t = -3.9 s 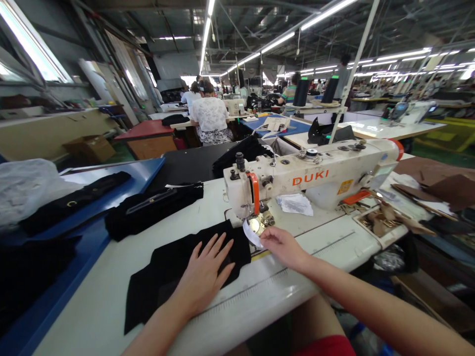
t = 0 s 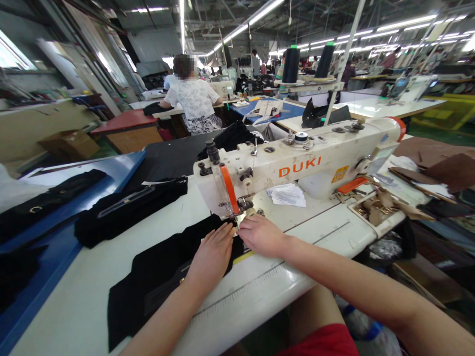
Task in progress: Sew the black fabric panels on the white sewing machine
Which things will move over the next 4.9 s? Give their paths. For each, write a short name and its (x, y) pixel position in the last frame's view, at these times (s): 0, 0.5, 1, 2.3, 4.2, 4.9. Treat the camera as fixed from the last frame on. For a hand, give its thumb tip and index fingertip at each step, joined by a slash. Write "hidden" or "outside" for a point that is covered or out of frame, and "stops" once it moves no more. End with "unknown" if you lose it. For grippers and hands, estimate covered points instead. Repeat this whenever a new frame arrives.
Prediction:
black fabric panel: (174, 276) (175, 268) (173, 267) (165, 273) (128, 208) (128, 208)
black fabric panel: hidden hidden hidden hidden outside (141, 302)
left hand: (230, 239)/(237, 230) (231, 233)/(237, 224) (231, 234)/(237, 224) (224, 242)/(230, 230) outside (210, 248)/(216, 246)
right hand: (240, 237)/(242, 238) (240, 230)/(243, 233) (240, 230)/(242, 233) (242, 234)/(243, 237) (243, 243)/(236, 249) (265, 224)/(259, 226)

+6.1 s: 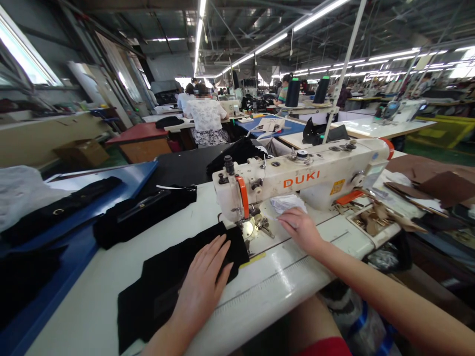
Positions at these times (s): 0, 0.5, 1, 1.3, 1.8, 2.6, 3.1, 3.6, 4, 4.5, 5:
black fabric panel: (182, 284) (183, 281) (183, 280) (181, 280) (181, 281) (182, 281) (185, 279) (186, 271) (184, 282) (186, 283) (188, 270)
white fabric label: (285, 221) (234, 239) (229, 244) (226, 242) (227, 243) (227, 243) (229, 242) (230, 237) (230, 244) (232, 246) (231, 237)
left hand: (230, 265)/(233, 243) (223, 249)/(230, 239) (231, 253)/(239, 252) (233, 250)/(239, 251) (233, 248)/(241, 248) (239, 256)/(242, 243) (241, 253)/(244, 240) (240, 249)/(245, 237) (242, 258)/(246, 245) (244, 262)/(248, 247) (241, 250)/(246, 237)
right hand: (277, 222)/(273, 224) (248, 242)/(243, 244) (246, 275)/(241, 266) (247, 274)/(241, 266) (247, 274)/(241, 267) (245, 247)/(245, 247) (246, 243)/(247, 244) (246, 238)/(245, 236) (246, 240)/(244, 238) (248, 240)/(246, 240) (249, 237)/(247, 238)

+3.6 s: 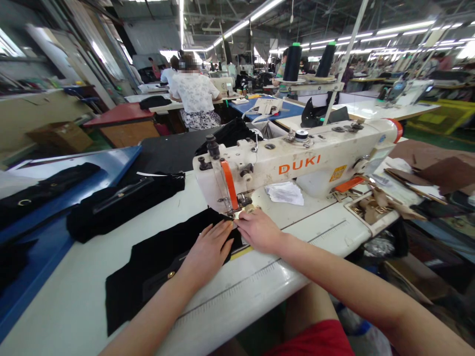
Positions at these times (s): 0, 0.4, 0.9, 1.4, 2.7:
black fabric panel: (171, 266) (169, 277) (171, 278) (173, 264) (172, 267)
white fabric label: (220, 227) (220, 235) (222, 238) (221, 228) (220, 227)
left hand: (231, 240)/(236, 227) (233, 250)/(237, 235) (235, 254)/(240, 238) (232, 241)/(238, 227) (232, 237)/(236, 224)

